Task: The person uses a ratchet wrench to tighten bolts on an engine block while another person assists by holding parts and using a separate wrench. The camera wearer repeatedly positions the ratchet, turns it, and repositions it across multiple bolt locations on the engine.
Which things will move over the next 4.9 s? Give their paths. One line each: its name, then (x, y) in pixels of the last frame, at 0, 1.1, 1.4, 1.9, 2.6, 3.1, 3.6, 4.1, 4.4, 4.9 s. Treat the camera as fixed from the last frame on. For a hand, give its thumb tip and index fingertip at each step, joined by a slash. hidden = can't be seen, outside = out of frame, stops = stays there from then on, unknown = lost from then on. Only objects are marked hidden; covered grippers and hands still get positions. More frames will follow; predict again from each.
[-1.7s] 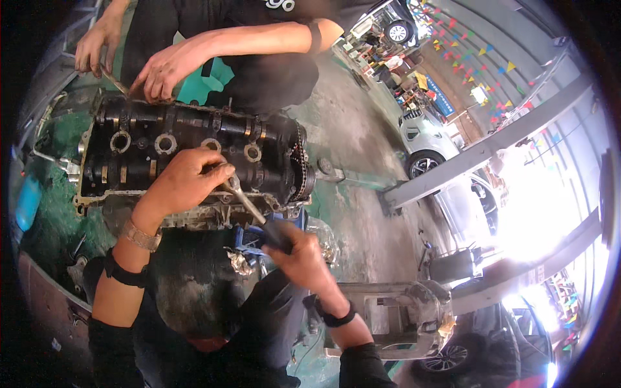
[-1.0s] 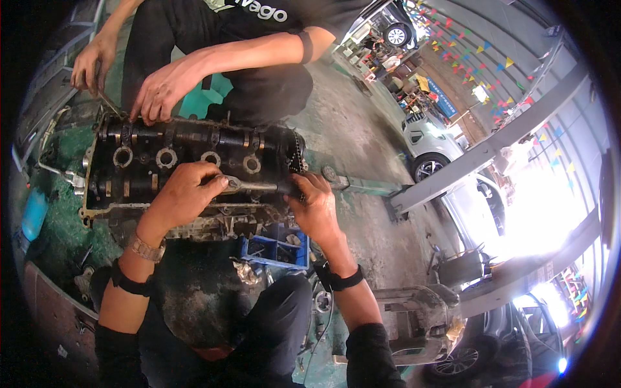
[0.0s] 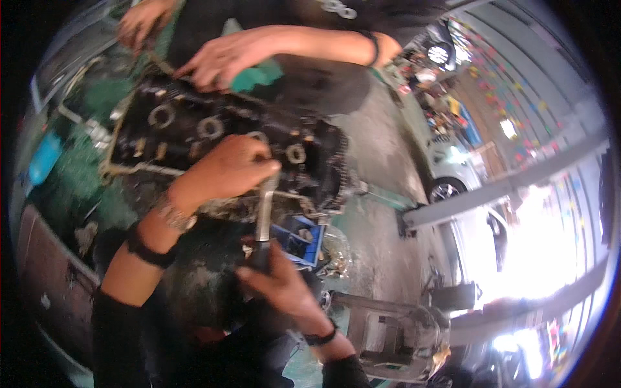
ratchet wrench with black grip: (264, 223) (301, 206) (270, 217) (290, 213) (300, 203) (258, 223) (299, 205) (311, 180) (301, 201) (259, 223)
left hand: (274, 168)/(260, 167) (281, 177)/(284, 162) (277, 171)/(278, 161) (269, 184)/(287, 160) (267, 179)/(262, 165) (262, 178)/(262, 169) (273, 190)/(275, 161) (278, 183)/(275, 162) (273, 185)/(272, 162) (262, 183)/(274, 163)
right hand: (239, 271)/(246, 246) (298, 237)/(309, 221) (242, 247)/(255, 225) (272, 249)/(281, 232) (301, 227)/(313, 214) (231, 254)/(246, 234) (302, 238)/(315, 216) (320, 190)/(332, 174) (300, 221)/(312, 207) (234, 254)/(259, 229)

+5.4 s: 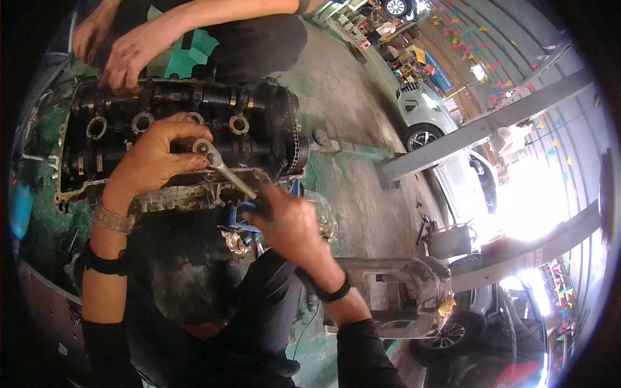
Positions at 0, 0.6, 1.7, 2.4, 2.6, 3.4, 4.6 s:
ratchet wrench with black grip: (241, 184) (255, 149) (231, 197) (278, 128) (276, 136) (242, 186) (239, 198)
left hand: (206, 166)/(208, 144) (212, 160)/(211, 140) (229, 120)/(221, 124) (225, 119)/(224, 122) (225, 117)/(225, 120) (224, 119)/(225, 118) (201, 160)/(191, 154)
right hand: (249, 216)/(263, 185) (268, 160)/(280, 134) (205, 238)/(228, 201) (299, 130)/(299, 110) (296, 144)/(299, 122) (216, 232)/(230, 198) (228, 237)/(237, 199)

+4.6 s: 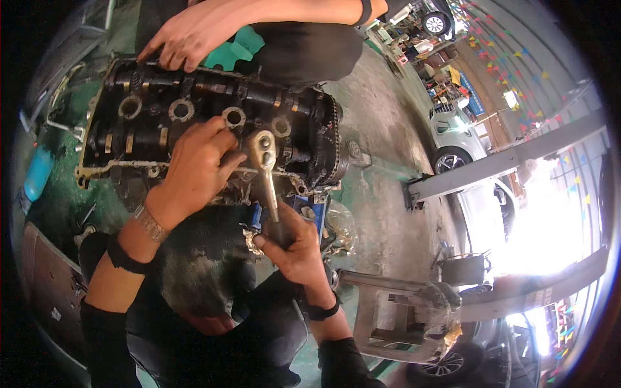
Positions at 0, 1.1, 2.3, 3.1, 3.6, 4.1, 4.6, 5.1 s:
ratchet wrench with black grip: (272, 202) (254, 215) (253, 217) (256, 215) (255, 214) (253, 214) (266, 204) (277, 196)
left hand: (239, 158)/(230, 149) (224, 159)/(222, 151) (224, 159)/(219, 154) (227, 161)/(221, 152) (225, 159)/(220, 156) (223, 159)/(224, 155) (233, 163)/(225, 158) (239, 162)/(234, 151)
right hand: (255, 239)/(269, 202) (245, 251)/(257, 212) (242, 250)/(255, 210) (244, 250)/(258, 209) (244, 251)/(258, 210) (246, 249)/(255, 211) (254, 244)/(261, 211) (268, 236)/(274, 203)

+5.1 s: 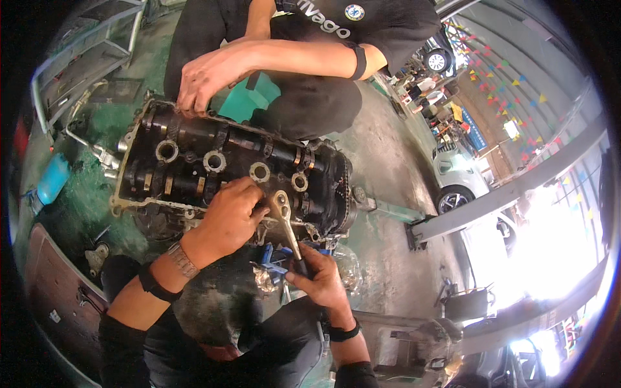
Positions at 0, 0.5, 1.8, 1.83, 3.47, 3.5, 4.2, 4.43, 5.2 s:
ratchet wrench with black grip: (293, 242) (307, 231) (315, 207) (314, 206) (282, 251) (278, 252) (260, 253) (265, 251) (326, 236)
left hand: (263, 211)/(259, 201) (266, 213)/(261, 204) (266, 213)/(261, 203) (266, 213)/(261, 203) (287, 201)/(263, 197) (288, 201)/(262, 197) (287, 200)/(265, 195) (286, 190)/(268, 200) (282, 174)/(278, 185)
right hand: (284, 275)/(290, 247) (310, 256)/(315, 231) (327, 217)/(325, 199) (327, 217)/(325, 199) (268, 275)/(270, 261) (262, 275)/(263, 262) (234, 265)/(241, 248) (243, 265)/(246, 250) (308, 263)/(314, 244)

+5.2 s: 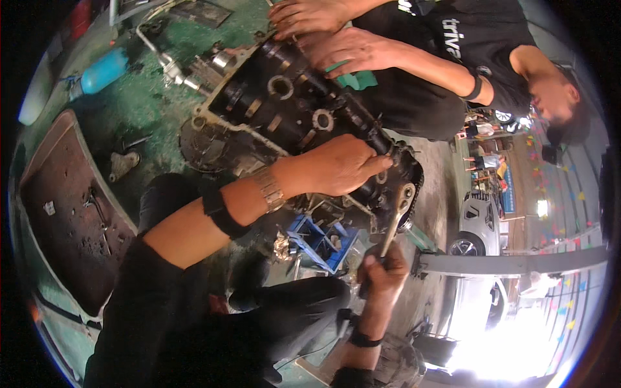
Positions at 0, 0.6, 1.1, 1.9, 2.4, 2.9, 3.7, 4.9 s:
ratchet wrench with black grip: (391, 234) (388, 221) (384, 221) (395, 207) (396, 199) (390, 211) (340, 231) (338, 225)
left hand: (384, 164)/(369, 170) (389, 160)/(363, 168) (387, 177)/(365, 179) (386, 187)/(363, 179) (375, 191)/(358, 177) (373, 187)/(356, 176) (370, 178)/(354, 175) (347, 172)/(359, 171)
right hand: (366, 252)/(376, 236) (381, 248)/(379, 228) (381, 249)/(376, 228) (396, 222)/(401, 211) (396, 207)/(404, 193) (387, 221)/(398, 210) (309, 248)/(315, 237) (322, 248)/(333, 236)

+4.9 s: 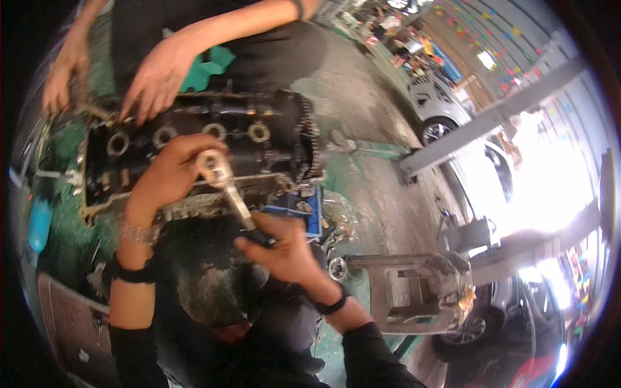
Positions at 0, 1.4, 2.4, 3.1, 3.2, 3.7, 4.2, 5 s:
ratchet wrench with black grip: (241, 210) (283, 164) (275, 172) (219, 216) (211, 214) (230, 215) (276, 193) (283, 182)
left hand: (213, 160)/(226, 150) (239, 154)/(236, 152) (233, 157)/(232, 150) (221, 151)/(223, 150) (222, 154)/(225, 153) (225, 148)/(220, 157) (232, 140)/(226, 158) (244, 161)/(240, 152)
right hand: (241, 240)/(245, 222) (298, 176)/(301, 172) (287, 186)/(289, 170) (197, 245)/(196, 230) (190, 240)/(186, 229) (200, 248)/(204, 240) (283, 226)/(278, 210) (298, 202)/(292, 200)

